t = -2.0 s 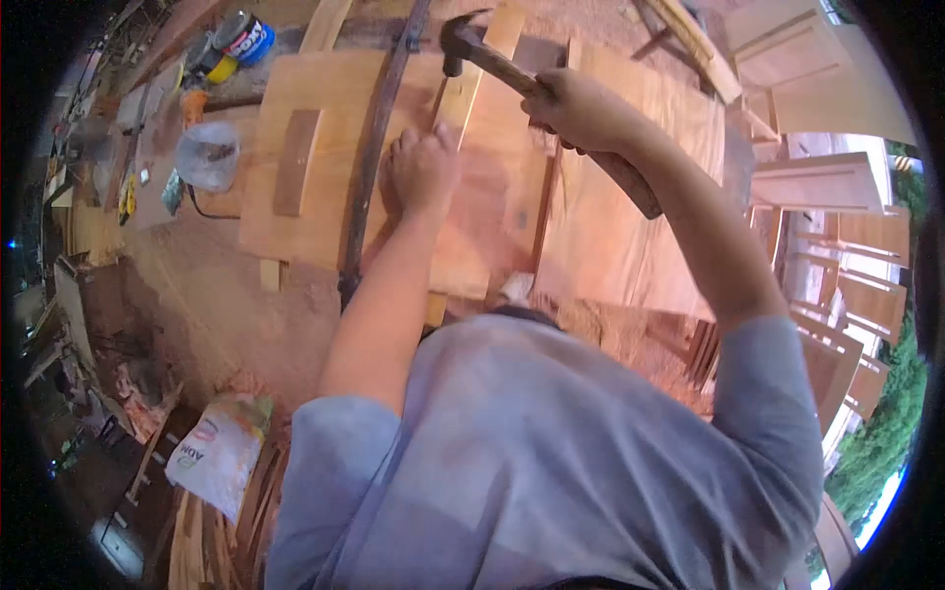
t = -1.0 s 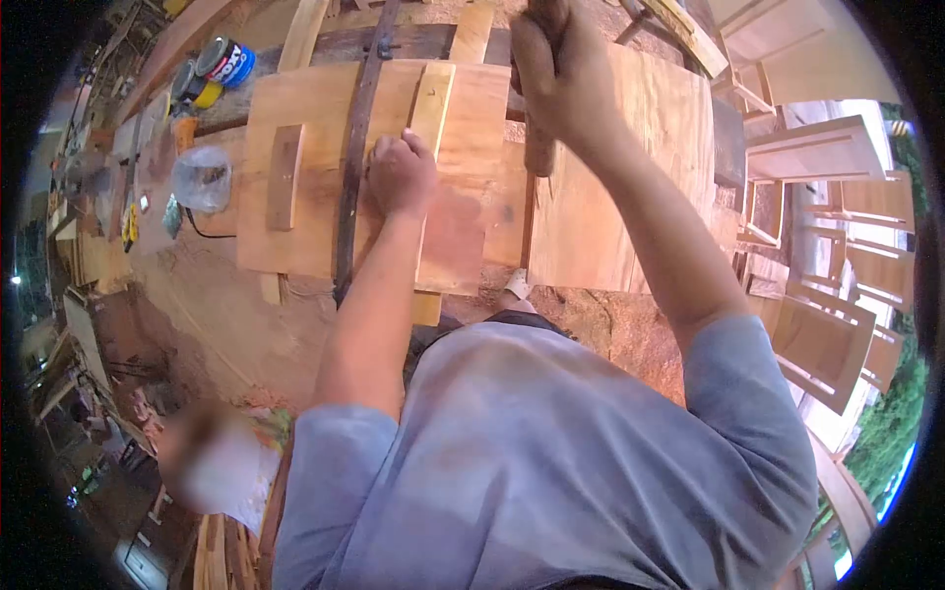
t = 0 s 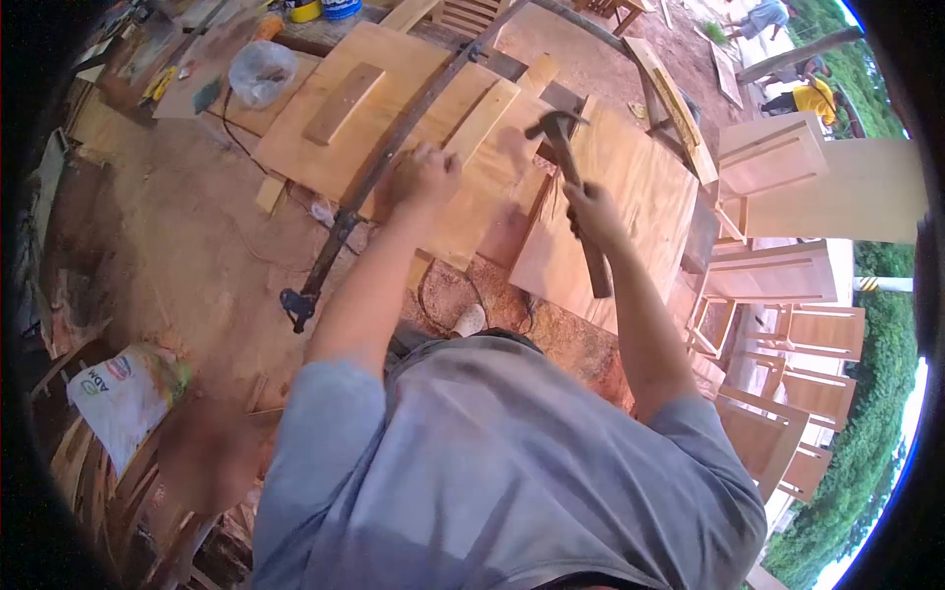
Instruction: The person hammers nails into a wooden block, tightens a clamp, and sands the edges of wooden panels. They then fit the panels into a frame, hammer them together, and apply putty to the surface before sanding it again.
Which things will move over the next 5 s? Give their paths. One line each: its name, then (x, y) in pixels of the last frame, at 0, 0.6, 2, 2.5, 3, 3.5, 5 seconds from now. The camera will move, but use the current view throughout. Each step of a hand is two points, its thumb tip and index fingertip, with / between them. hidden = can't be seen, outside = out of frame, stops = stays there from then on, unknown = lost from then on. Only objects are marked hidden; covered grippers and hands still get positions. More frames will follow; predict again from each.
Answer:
claw hammer with wooden handle: (573, 180) (596, 250) (589, 270) (549, 244) (497, 203) (501, 212) (586, 220)
left hand: (452, 158)/(437, 165) (437, 215)/(407, 214) (429, 176)/(427, 167) (435, 173)/(435, 168) (434, 175)/(436, 169) (435, 177)/(439, 174) (402, 176)/(401, 180)
right hand: (564, 187)/(566, 200) (579, 258)/(579, 260) (580, 306)/(583, 306) (546, 270)/(547, 270) (516, 233)/(525, 238) (519, 237)/(530, 233) (552, 237)/(540, 240)

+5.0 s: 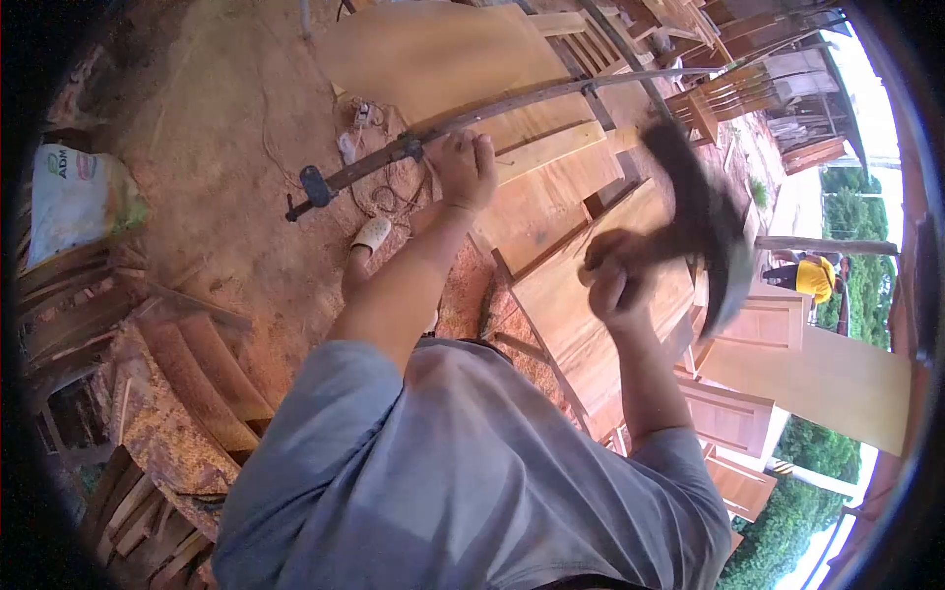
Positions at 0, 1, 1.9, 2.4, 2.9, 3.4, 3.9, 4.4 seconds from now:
claw hammer with wooden handle: (672, 239) (559, 191) (588, 290) (619, 397) (599, 415) stops
long metal bar clamp: (495, 106) (495, 106) (495, 106) (495, 106) (495, 106) (495, 106) (532, 58) (520, 95)
left hand: (487, 140)/(480, 144) (490, 137)/(485, 140) (505, 174)/(503, 157) (432, 231)/(436, 203) (306, 166)/(305, 174) (327, 149)/(338, 147) (348, 198)/(341, 188) (323, 205)/(333, 203)
right hand: (613, 251)/(599, 249) (554, 221)/(562, 231) (580, 303)/(571, 311) (602, 397)/(611, 397) (603, 396)/(626, 393) (322, 252)/(357, 234) (292, 229)/(286, 233) (278, 245)/(272, 233)

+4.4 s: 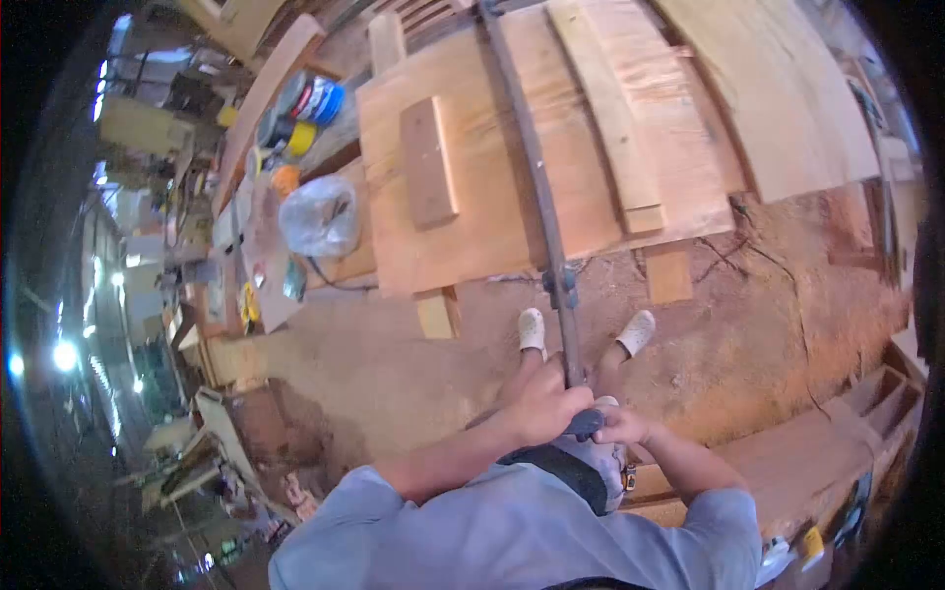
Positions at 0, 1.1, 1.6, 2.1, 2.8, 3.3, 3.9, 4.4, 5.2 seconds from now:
long metal bar clamp: (532, 147) (495, 139) (503, 140) (522, 124) (535, 95) (538, 103) (534, 119) (519, 128) (479, 98)
left hand: (578, 393)/(578, 373) (576, 388)/(577, 361) (579, 376)/(581, 381) (591, 363)/(585, 369) (615, 343)/(607, 324) (614, 330)/(601, 315) (449, 44)/(478, 58) outside outside
right hand: (590, 438)/(572, 431) (567, 434)/(550, 433) (584, 429)/(573, 427) (616, 428)/(612, 431) (670, 394)/(674, 379) (653, 399)/(658, 381) (576, 368)/(593, 371) (565, 375)/(583, 367) (601, 380)/(626, 366)

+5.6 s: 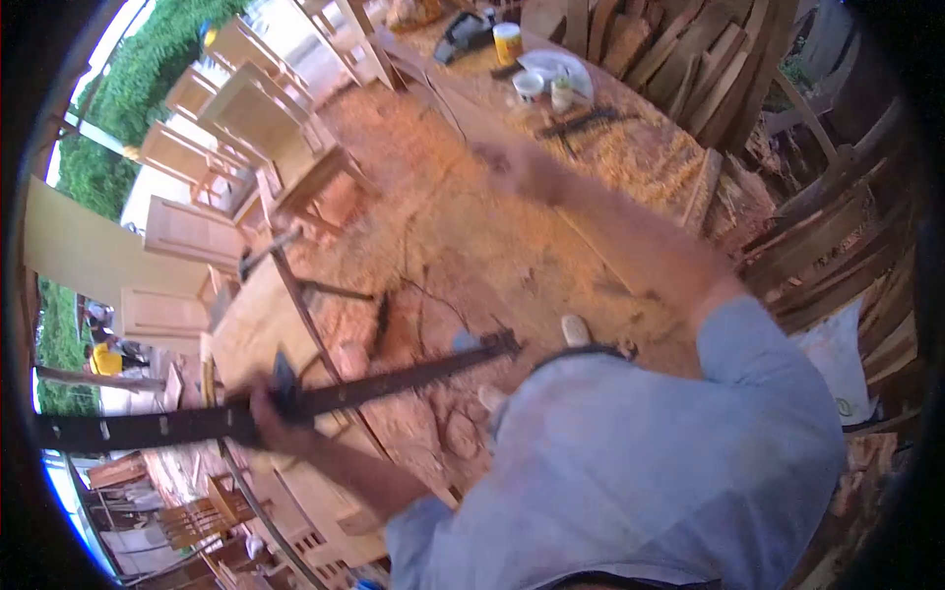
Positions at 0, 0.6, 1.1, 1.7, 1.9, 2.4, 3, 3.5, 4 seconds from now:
long metal bar clamp: (325, 401) (438, 232) (541, 105) (539, 83) (551, 86) (548, 125) (313, 237) stops

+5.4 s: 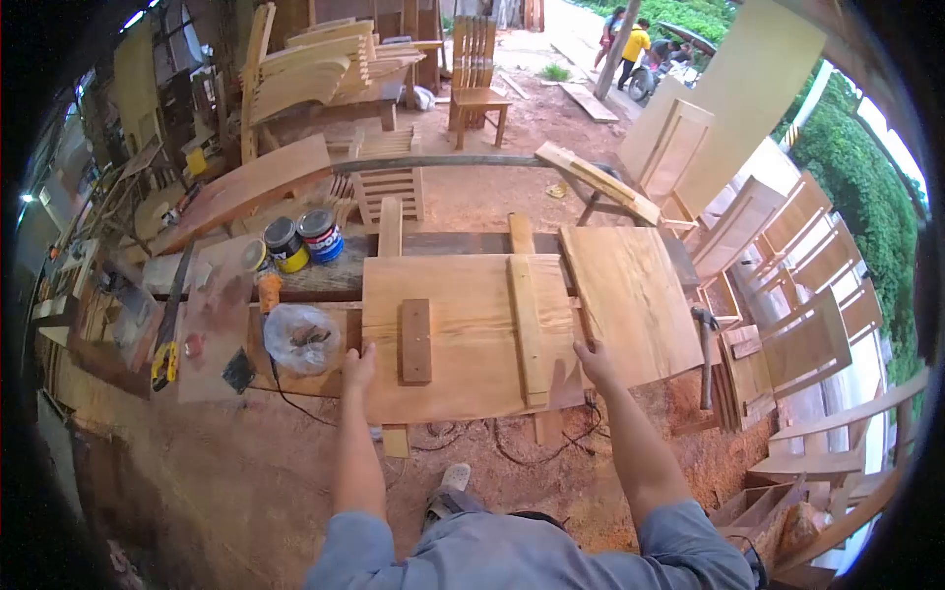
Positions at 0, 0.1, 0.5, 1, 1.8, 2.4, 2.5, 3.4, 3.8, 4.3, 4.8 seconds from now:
wooden panel with two battens: (470, 336) (466, 337) (483, 325) (692, 392) (452, 369) (445, 259) (439, 255) (422, 246) (393, 246) (443, 245) (463, 234)
dark flat scraper: (239, 372) (239, 372) (239, 372) (239, 372) (239, 372) (239, 372) (239, 372) (245, 373) (240, 338) (423, 113) (607, 328)
left hand: (371, 344)/(361, 356) (374, 345)/(362, 361) (376, 334)/(368, 335) (659, 423)/(662, 385) (306, 394)/(318, 383) (250, 228)/(273, 224) (259, 226)/(271, 225) (240, 378)/(251, 383) (226, 350)/(231, 350) (411, 151)/(413, 149) (385, 143)/(356, 151)
right hand: (575, 343)/(587, 340) (566, 338)/(571, 347) (586, 355)/(579, 367) (722, 452)/(704, 442) (644, 324)/(630, 320) (670, 256)/(663, 248) (634, 287)/(630, 280) (458, 129)/(465, 117) (432, 131)/(431, 128) (436, 132)/(438, 122) (607, 322)/(611, 313)

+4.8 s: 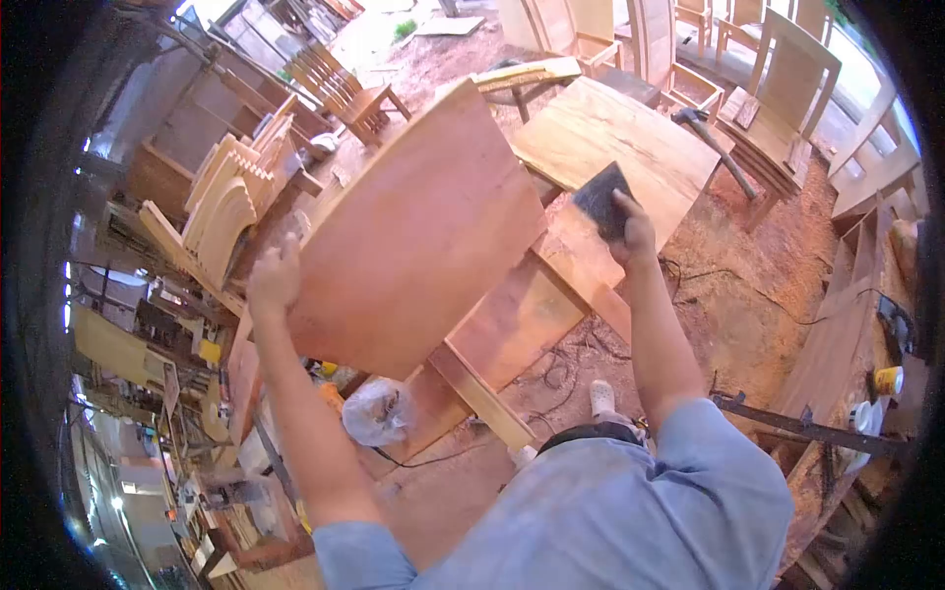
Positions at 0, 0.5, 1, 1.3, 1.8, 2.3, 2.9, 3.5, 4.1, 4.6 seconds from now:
wooden panel with two battens: (413, 236) (408, 238) (406, 242) (408, 240) (407, 237) (408, 240) (410, 244) (403, 254) (392, 271) (381, 282)
dark flat scraper: (605, 201) (504, 142) (498, 157) (534, 151) (528, 191) (499, 203) (439, 270) (462, 225) (381, 311) (342, 357)
left hand: (288, 234)/(281, 255) (284, 234)/(277, 253) (284, 232)/(280, 248) (284, 233)/(280, 252) (281, 235)/(276, 253) (285, 239)/(282, 246) (288, 234)/(285, 248) (291, 225)/(283, 236) (306, 223)/(291, 238) (308, 230)/(290, 246)
right hand: (601, 196)/(599, 184) (511, 146)/(504, 145) (510, 145)/(488, 144) (545, 150)/(533, 144) (532, 186)/(526, 179) (503, 203)/(498, 194) (446, 269)/(444, 261) (469, 221)/(464, 213) (390, 301)/(384, 295) (360, 348)/(348, 343)

